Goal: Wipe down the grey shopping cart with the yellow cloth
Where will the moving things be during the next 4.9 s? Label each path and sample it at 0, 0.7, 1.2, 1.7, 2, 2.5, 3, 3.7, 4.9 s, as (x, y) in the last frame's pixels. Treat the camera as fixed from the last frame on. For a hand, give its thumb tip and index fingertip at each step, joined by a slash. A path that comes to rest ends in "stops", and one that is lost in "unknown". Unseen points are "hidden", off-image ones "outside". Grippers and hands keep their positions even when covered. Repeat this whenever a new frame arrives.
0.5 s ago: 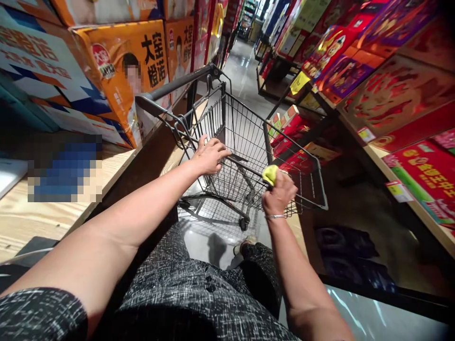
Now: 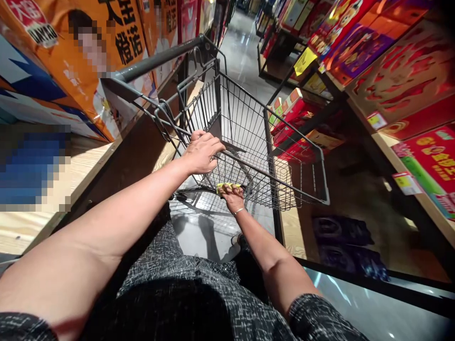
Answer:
grey wire shopping cart: (231, 147) (235, 149) (240, 153) (239, 153) (243, 155) (248, 153) (252, 155) (250, 152) (249, 149)
yellow cloth: (228, 188) (251, 181) (246, 181) (324, 199) (284, 194) (253, 214) (305, 214) (314, 206) (316, 199)
left hand: (215, 159)/(223, 152) (228, 154)/(222, 155) (234, 159)/(232, 159) (242, 173)/(244, 168) (239, 175)/(244, 171) (240, 174)/(243, 169) (248, 181)/(256, 173) (243, 184)/(255, 174) (254, 171)/(254, 165)
right hand: (225, 193)/(220, 190) (246, 190)/(239, 182) (250, 192)/(244, 176) (319, 208)/(323, 191) (285, 205)/(289, 189) (250, 218)/(244, 212) (300, 222)/(294, 211) (305, 219)/(314, 201) (323, 210)/(316, 195)

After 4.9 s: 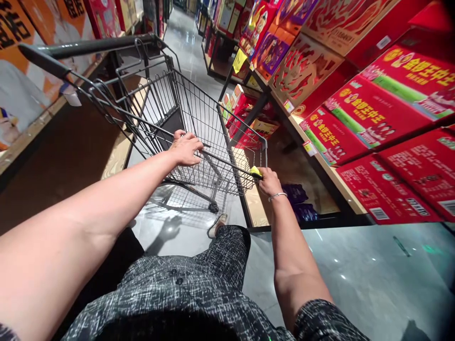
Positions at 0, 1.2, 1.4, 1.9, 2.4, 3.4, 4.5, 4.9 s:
grey wire shopping cart: (193, 140) (181, 147) (179, 149) (183, 148) (183, 146) (182, 145) (176, 145) (177, 142)
yellow cloth: (256, 172) (241, 180) (223, 193) (163, 217) (164, 203) (183, 187) (188, 202) (182, 195)
left hand: (200, 159)/(201, 153) (175, 163)/(173, 164) (181, 181)/(181, 177) (162, 165)/(170, 154) (156, 155)/(159, 150) (144, 168)/(155, 163) (151, 171)/(153, 170) (164, 178)/(170, 173)
right hand: (261, 180)/(256, 170) (245, 193)/(240, 177) (228, 207)/(226, 184) (164, 229)/(152, 226) (167, 212)/(155, 208) (194, 196)/(181, 182) (188, 209)/(179, 207) (180, 206)/(173, 201)

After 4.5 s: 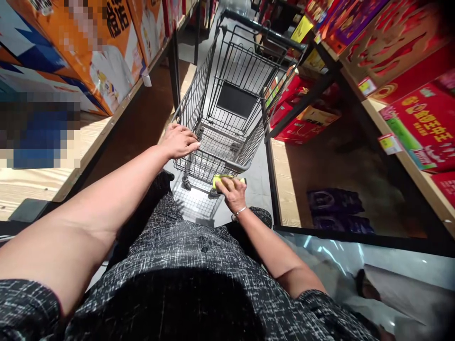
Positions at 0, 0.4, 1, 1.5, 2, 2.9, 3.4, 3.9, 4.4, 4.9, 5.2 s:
grey wire shopping cart: (224, 123) (226, 120) (226, 119) (227, 115) (228, 113) (227, 109) (227, 109) (232, 118) (253, 128) (267, 135) (273, 141)
yellow cloth: (225, 181) (220, 173) (229, 160) (255, 124) (207, 177) (229, 160) (247, 118) (249, 126) (250, 136) (252, 147) (211, 173)
left hand: (200, 145)/(200, 146) (210, 153)/(214, 149) (217, 168)/(225, 160) (225, 165)/(222, 161) (208, 144)/(201, 150) (218, 152)/(213, 158) (230, 166)/(223, 165) (223, 170)/(217, 173) (213, 155)/(209, 163) (212, 147)/(205, 156) (212, 146)/(205, 155)
right hand: (224, 187)/(217, 184) (217, 183)/(211, 177) (237, 172)/(229, 155) (254, 133)/(254, 120) (204, 183)/(199, 181) (230, 171)/(228, 158) (251, 122)/(247, 119) (252, 131)/(250, 134) (224, 157)/(223, 155) (255, 155)/(246, 145) (210, 181)/(204, 176)

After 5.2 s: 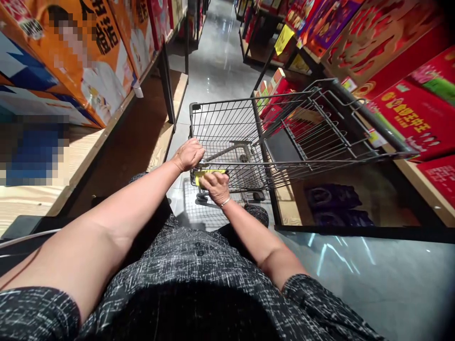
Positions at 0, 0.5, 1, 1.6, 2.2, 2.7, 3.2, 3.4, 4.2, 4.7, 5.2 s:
grey wire shopping cart: (263, 142) (264, 142) (260, 145) (255, 147) (253, 146) (245, 146) (242, 145) (243, 142) (243, 145) (237, 142) (233, 142)
yellow cloth: (206, 177) (223, 171) (210, 188) (264, 160) (237, 157) (252, 154) (215, 175) (218, 176) (229, 180) stops
left hand: (205, 150)/(199, 160) (196, 147)/(189, 155) (208, 164)/(208, 159) (199, 160)/(201, 155) (199, 151)/(191, 151) (188, 146)/(183, 147) (181, 141)/(178, 142) (180, 141)/(177, 142) (206, 156)/(211, 147) (195, 144)/(192, 146) (215, 154)/(221, 143)
right hand: (206, 185)/(200, 181) (223, 178)/(217, 174) (206, 192)/(203, 192) (263, 174)/(266, 152) (245, 171)/(239, 150) (256, 168)/(255, 148) (211, 183)/(205, 178) unknown

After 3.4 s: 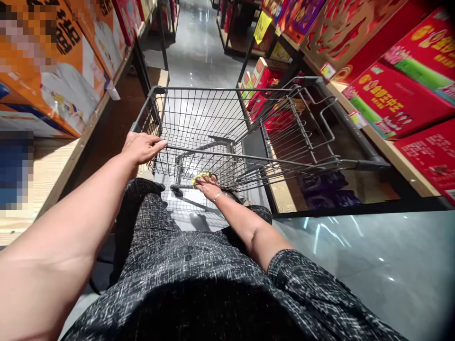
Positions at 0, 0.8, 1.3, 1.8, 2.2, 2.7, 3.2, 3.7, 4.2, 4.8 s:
grey wire shopping cart: (231, 138) (231, 141) (225, 138) (220, 139) (216, 136) (215, 136) (212, 132) (210, 135) (212, 133) (214, 134)
yellow cloth: (210, 175) (222, 177) (221, 177) (219, 179) (224, 183) (262, 175) (226, 165) (277, 168) (375, 161) (319, 154)
left hand: (166, 144)/(163, 145) (195, 156)/(199, 146) (182, 145)/(179, 148) (204, 154)/(209, 142) (199, 149)/(203, 143) (214, 150)/(218, 145) (211, 149)/(215, 147) (204, 144)/(205, 147) (205, 144)/(205, 147) (205, 139)/(204, 143)

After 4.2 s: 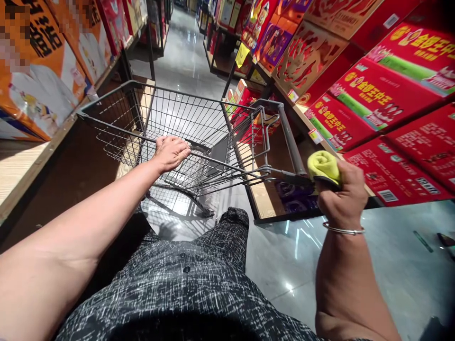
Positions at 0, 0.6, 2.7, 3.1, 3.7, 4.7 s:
grey wire shopping cart: (196, 142) (197, 143) (173, 139) (178, 140) (184, 141) (193, 136)
yellow cloth: (323, 169) (286, 162) (181, 134) (206, 161) (249, 142) (279, 154)
left hand: (189, 152)/(189, 154) (189, 147)/(188, 151) (153, 140)/(160, 162) unknown
right hand: (316, 182)/(322, 160) (293, 168)/(282, 159) (191, 142)/(183, 138) (219, 164)/(200, 158) (254, 151)/(252, 145) (278, 167)/(284, 145)

